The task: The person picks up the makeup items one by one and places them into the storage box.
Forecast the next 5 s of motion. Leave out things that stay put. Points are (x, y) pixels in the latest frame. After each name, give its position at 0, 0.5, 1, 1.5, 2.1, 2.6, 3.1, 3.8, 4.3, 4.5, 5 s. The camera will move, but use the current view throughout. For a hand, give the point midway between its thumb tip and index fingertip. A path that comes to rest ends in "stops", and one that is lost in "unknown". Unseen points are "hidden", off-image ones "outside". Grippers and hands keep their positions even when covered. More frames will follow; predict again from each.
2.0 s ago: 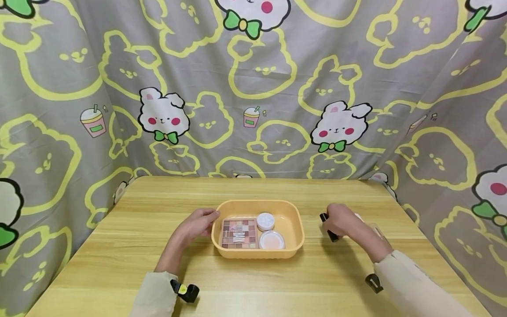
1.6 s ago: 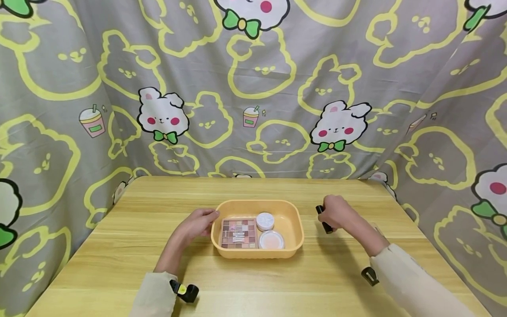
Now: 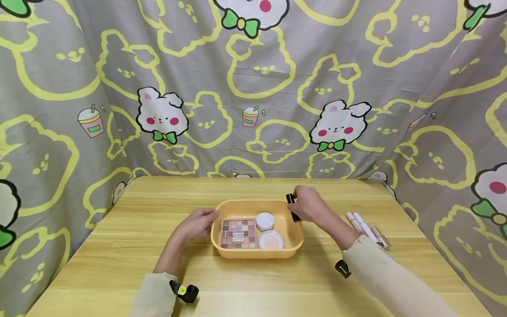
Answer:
black lipstick: (293, 208) (284, 212) (280, 217) (280, 220) stops
right hand: (294, 203) (284, 209) (280, 217) (282, 221) (281, 223) (281, 222) (282, 225) (283, 224) (284, 219) (283, 217) (292, 205)

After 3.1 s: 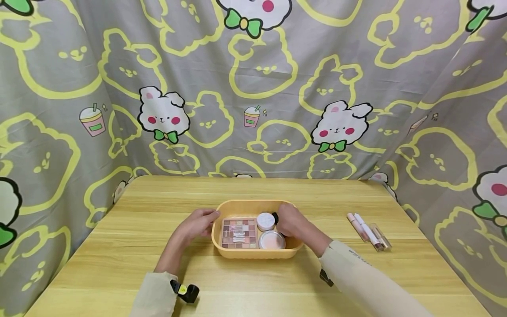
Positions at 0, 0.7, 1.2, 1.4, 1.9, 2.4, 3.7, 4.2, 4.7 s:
right hand: (284, 225) (284, 225) (285, 219) (284, 218) (293, 205) (305, 206) (343, 213) (353, 218) (357, 224)

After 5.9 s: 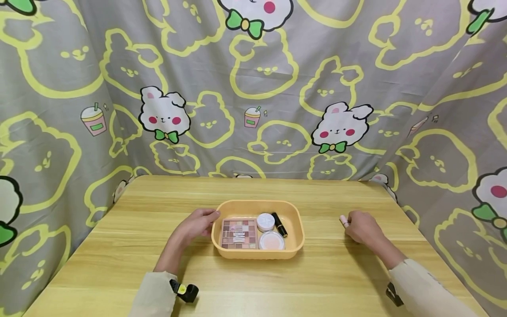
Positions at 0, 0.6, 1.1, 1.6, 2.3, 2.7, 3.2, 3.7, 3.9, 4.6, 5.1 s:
pink lip gloss tube: (348, 225) (348, 226) (348, 225) (348, 225) (338, 221) (331, 217) (324, 212) (317, 206) (316, 204) (304, 200) (297, 203)
right hand: (352, 230) (352, 229) (350, 227) (350, 227) (340, 225) (334, 219) (327, 215) (319, 209) (318, 208) (307, 206) (298, 207)

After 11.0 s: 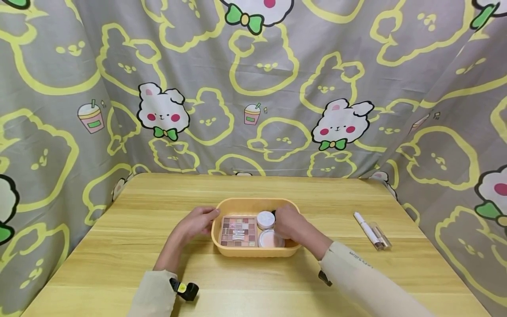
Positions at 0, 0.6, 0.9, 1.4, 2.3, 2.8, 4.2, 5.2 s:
right hand: (282, 228) (281, 225) (279, 216) (290, 200) (322, 197) (336, 201) (366, 223) (368, 225)

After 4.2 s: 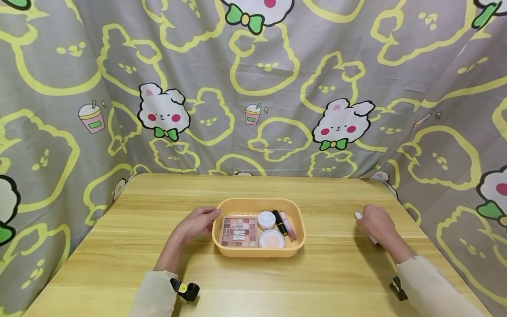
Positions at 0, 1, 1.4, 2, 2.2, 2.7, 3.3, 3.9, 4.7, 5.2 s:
long white makeup tube: (366, 228) (366, 228) (364, 229) (364, 229) (363, 230) (363, 230) (363, 229) (356, 227) (343, 218) (337, 215)
right hand: (367, 224) (369, 226) (367, 226) (367, 227) (367, 228) (367, 228) (367, 229) (360, 227) (344, 217) (337, 213)

